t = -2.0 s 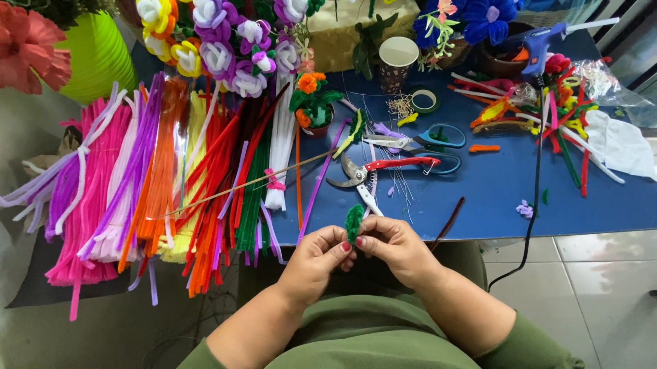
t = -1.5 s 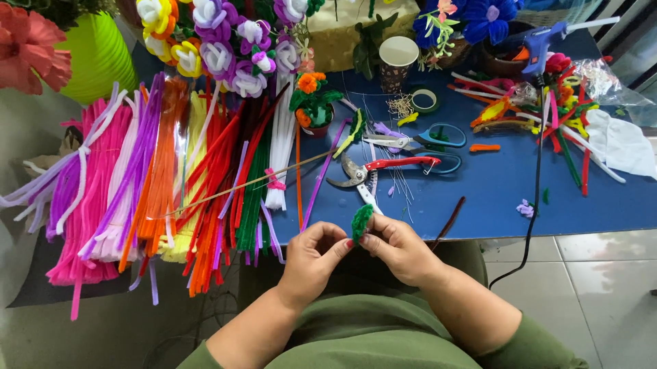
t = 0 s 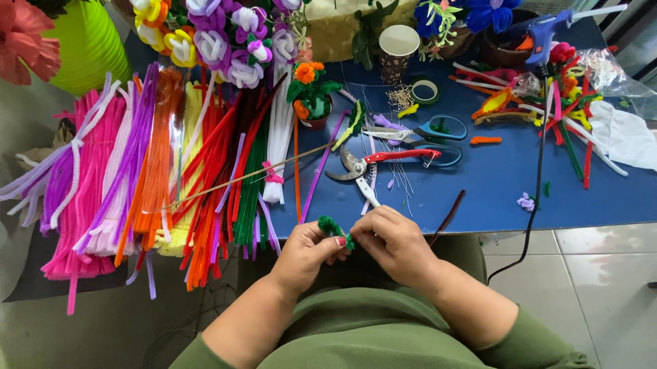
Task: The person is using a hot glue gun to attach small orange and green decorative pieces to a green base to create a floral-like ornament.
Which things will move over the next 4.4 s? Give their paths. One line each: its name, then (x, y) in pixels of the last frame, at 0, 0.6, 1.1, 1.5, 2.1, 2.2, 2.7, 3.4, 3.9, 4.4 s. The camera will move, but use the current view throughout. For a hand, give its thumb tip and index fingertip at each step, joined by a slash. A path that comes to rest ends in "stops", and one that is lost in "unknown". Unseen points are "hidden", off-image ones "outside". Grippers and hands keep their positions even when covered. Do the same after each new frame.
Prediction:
green pipe-cleaner leaf: (334, 230) (334, 227) (345, 236) (336, 237) (327, 223) (329, 225) (332, 238) (329, 220) (331, 238) (336, 256)
left hand: (345, 240)/(346, 244) (341, 224)/(343, 230) (347, 238)/(342, 238) (347, 248)/(342, 258) (343, 226)/(345, 232) (346, 228)/(349, 233) (344, 235)/(345, 244) (342, 230)/(344, 235) (341, 233)/(343, 239) (343, 246)/(342, 243)
right hand: (358, 233)/(354, 234) (353, 231)/(350, 236) (354, 239)/(355, 242) (352, 242)/(354, 250) (354, 232)/(354, 224) (353, 230)/(350, 230) (351, 237)/(351, 235) (349, 235)/(346, 234) (352, 231)/(349, 234) (347, 237)/(342, 242)

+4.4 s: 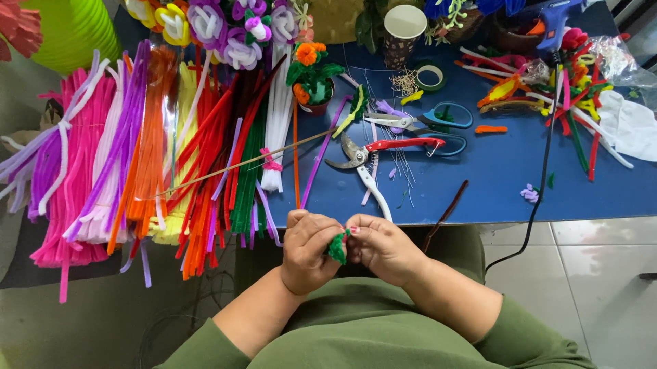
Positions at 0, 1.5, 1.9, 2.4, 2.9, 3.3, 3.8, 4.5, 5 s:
green pipe-cleaner leaf: (338, 247) (377, 222) (391, 215) (415, 207) (420, 191) (402, 205) (380, 210) (380, 214) (372, 218)
small pot of orange pipe-cleaner flowers: (312, 79) (312, 79) (312, 79) (317, 82) (342, 87) (355, 183) (348, 188) (347, 189) (345, 192)
left hand: (345, 237)/(345, 234) (359, 232)/(358, 243) (370, 230)/(361, 200) (334, 115)/(284, 69) (354, 131)/(307, 86) (378, 215)/(338, 163) (375, 221)/(333, 172) (373, 222)/(331, 173) (370, 224)/(327, 178)
right hand: (349, 228)/(344, 233) (358, 227)/(359, 223) (369, 215)/(371, 206) (397, 204)/(400, 195) (398, 191)/(401, 177) (382, 199)/(379, 192) (364, 202)/(364, 199) (370, 207)/(377, 206) (364, 208)/(370, 207)

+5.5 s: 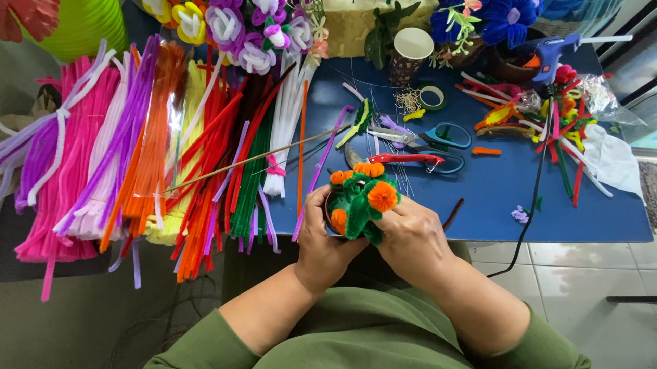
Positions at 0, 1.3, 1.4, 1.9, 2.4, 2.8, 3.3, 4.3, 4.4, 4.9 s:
small pot of orange pipe-cleaner flowers: (357, 206) (357, 198) (357, 199) (359, 201) (357, 196) (364, 194) (363, 194) (338, 185) (339, 185) (333, 183)
left hand: (368, 236)/(332, 190) (371, 233)/(334, 185) (373, 232)/(334, 185) (374, 236)/(332, 186) (377, 235)/(335, 183) (368, 233)/(328, 183) (363, 223)/(330, 183) (360, 210)/(314, 173) (359, 210)/(316, 174) (359, 219)/(330, 175)
right hand: (376, 219)/(376, 226) (367, 245)/(360, 228) (364, 245)/(359, 229) (357, 241)/(362, 226) (361, 254)/(371, 224) (367, 225)/(363, 214) (367, 218)/(362, 205) (360, 221)/(361, 205) (357, 219)/(358, 207) (360, 211)/(359, 200)

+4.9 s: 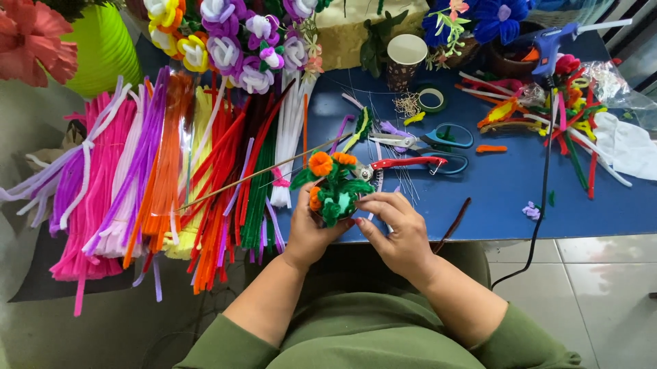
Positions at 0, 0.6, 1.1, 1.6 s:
small pot of orange pipe-cleaner flowers: (333, 191) (336, 200) stops
left hand: (362, 224)/(331, 183) (351, 235)/(331, 188) (337, 236)/(328, 199) (328, 230)/(307, 197)
right hand: (359, 216)/(357, 205) (349, 230)/(360, 185) (341, 230)/(355, 185) (348, 234)/(362, 175)

